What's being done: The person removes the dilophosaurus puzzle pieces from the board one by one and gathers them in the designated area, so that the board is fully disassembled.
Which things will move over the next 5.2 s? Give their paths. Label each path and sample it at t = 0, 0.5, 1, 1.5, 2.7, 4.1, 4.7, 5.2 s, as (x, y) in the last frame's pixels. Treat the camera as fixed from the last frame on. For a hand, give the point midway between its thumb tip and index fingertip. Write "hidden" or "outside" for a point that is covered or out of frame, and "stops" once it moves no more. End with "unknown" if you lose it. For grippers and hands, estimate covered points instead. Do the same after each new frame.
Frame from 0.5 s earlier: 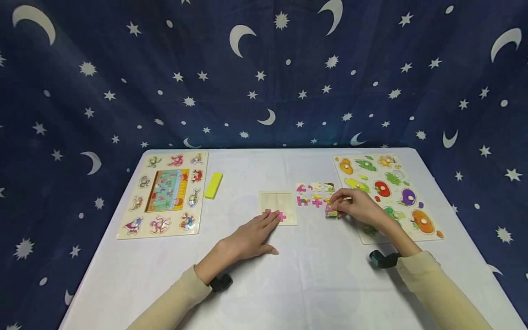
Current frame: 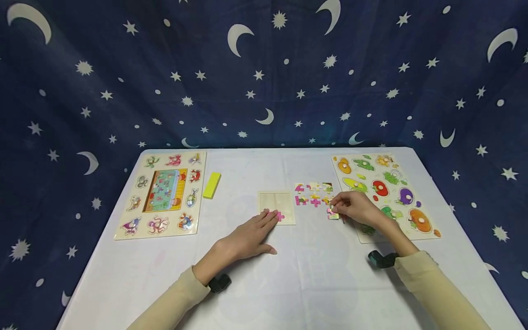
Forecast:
pink jigsaw piece: (280, 217) (280, 217) (280, 217) (280, 217) (277, 216) (316, 214) (316, 212) hidden
right hand: (336, 209) (335, 209) (308, 208) (286, 213) (282, 216) (323, 212) (323, 209) (307, 207)

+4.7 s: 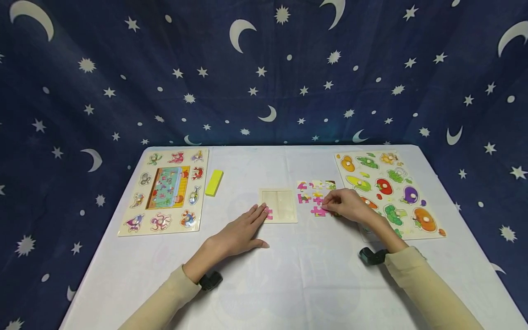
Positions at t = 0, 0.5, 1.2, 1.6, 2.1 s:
right hand: (326, 207) (309, 205) (278, 208) (270, 209) (268, 210)

